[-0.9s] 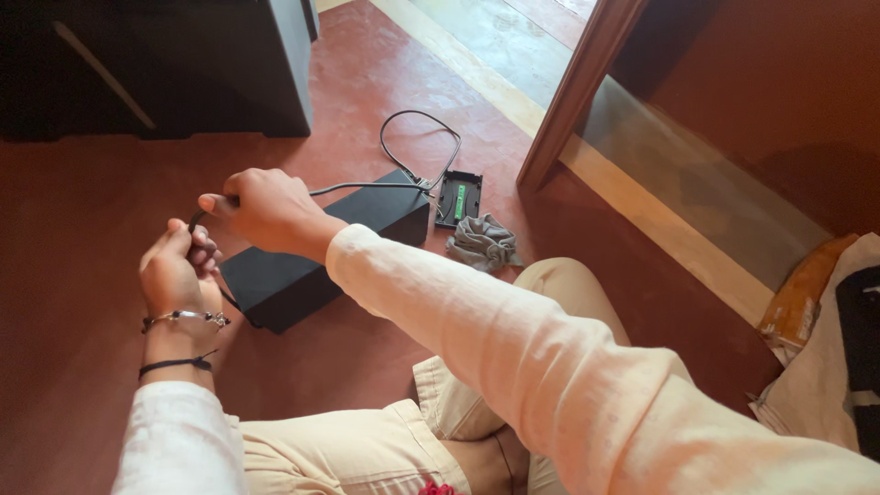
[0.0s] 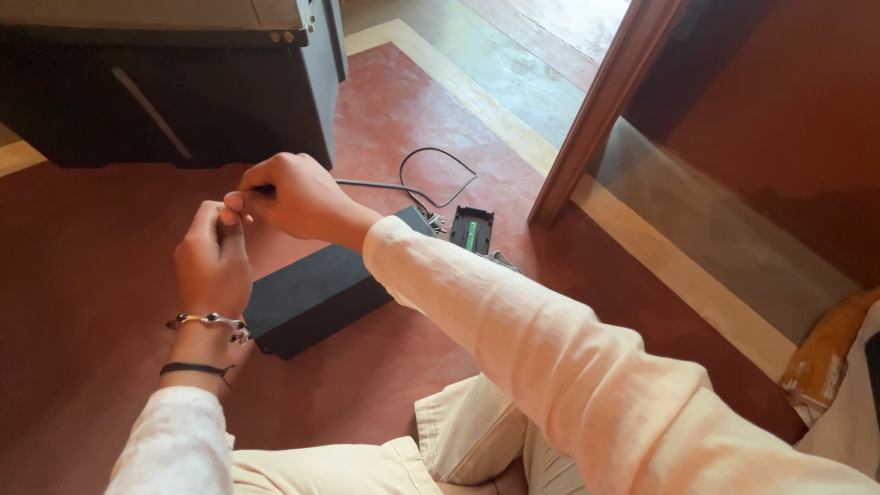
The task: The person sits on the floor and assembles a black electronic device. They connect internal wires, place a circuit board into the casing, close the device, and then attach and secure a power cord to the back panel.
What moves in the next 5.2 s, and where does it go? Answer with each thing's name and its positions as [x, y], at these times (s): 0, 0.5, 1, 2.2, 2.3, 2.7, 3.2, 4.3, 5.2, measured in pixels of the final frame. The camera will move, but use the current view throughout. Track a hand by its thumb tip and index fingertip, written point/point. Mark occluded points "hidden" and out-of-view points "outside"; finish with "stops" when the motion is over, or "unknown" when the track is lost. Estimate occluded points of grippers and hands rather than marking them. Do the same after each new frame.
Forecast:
black power cord: [250, 194] [260, 205] [258, 202] [260, 201] [253, 200] [238, 200] [263, 201] [285, 199] [255, 201]
left hand: [228, 212]/[241, 227] [239, 212]/[252, 228] [249, 200]/[253, 210] [236, 202]/[242, 226] [227, 205]/[235, 228] [195, 207]/[206, 237] [251, 194]/[255, 205] [267, 202]/[263, 209] [179, 227]/[195, 230]
right hand: [233, 200]/[249, 204] [262, 198]/[278, 202] [273, 205]/[272, 207] [285, 195]/[290, 200] [274, 193]/[283, 202] [274, 193]/[273, 198] [289, 191]/[280, 192] [299, 194]/[306, 196] [323, 213]/[324, 209]

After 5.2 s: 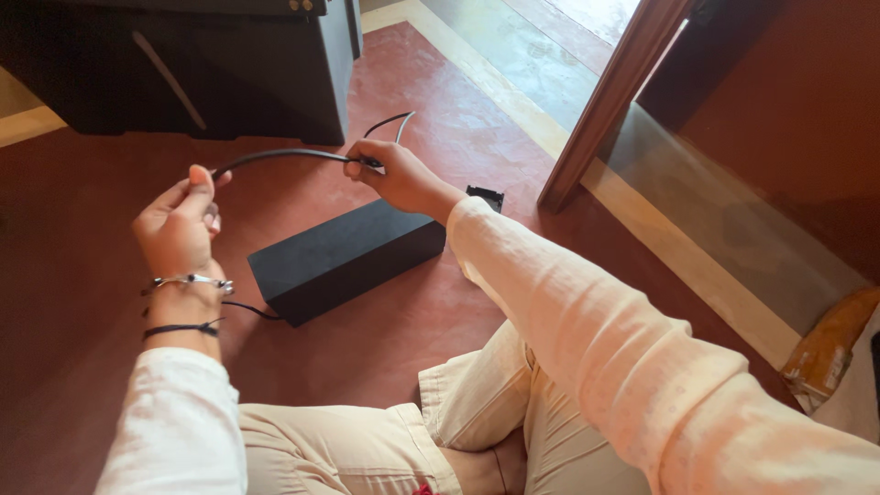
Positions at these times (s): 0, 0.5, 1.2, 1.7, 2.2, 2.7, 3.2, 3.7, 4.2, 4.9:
black power cord: [282, 153] [283, 163] [300, 168] [286, 175] [295, 174] [278, 192] [293, 192] [287, 194] [271, 186] [292, 187]
left hand: [210, 171]/[225, 177] [272, 171]/[272, 175] [281, 173]/[266, 203] [263, 179]/[273, 182] [273, 185]/[287, 194] [248, 194]/[258, 198] [259, 203]/[282, 187] [249, 215]/[275, 205] [226, 218]/[249, 216] [288, 191]/[289, 188]
right hand: [345, 169]/[346, 166] [310, 173]/[303, 159] [316, 175]/[318, 172] [320, 178]/[285, 165] [309, 171]/[318, 169] [304, 184]/[311, 181] [303, 190]/[313, 188] [319, 191]/[321, 191] [315, 190]/[312, 178] [303, 186]/[304, 184]

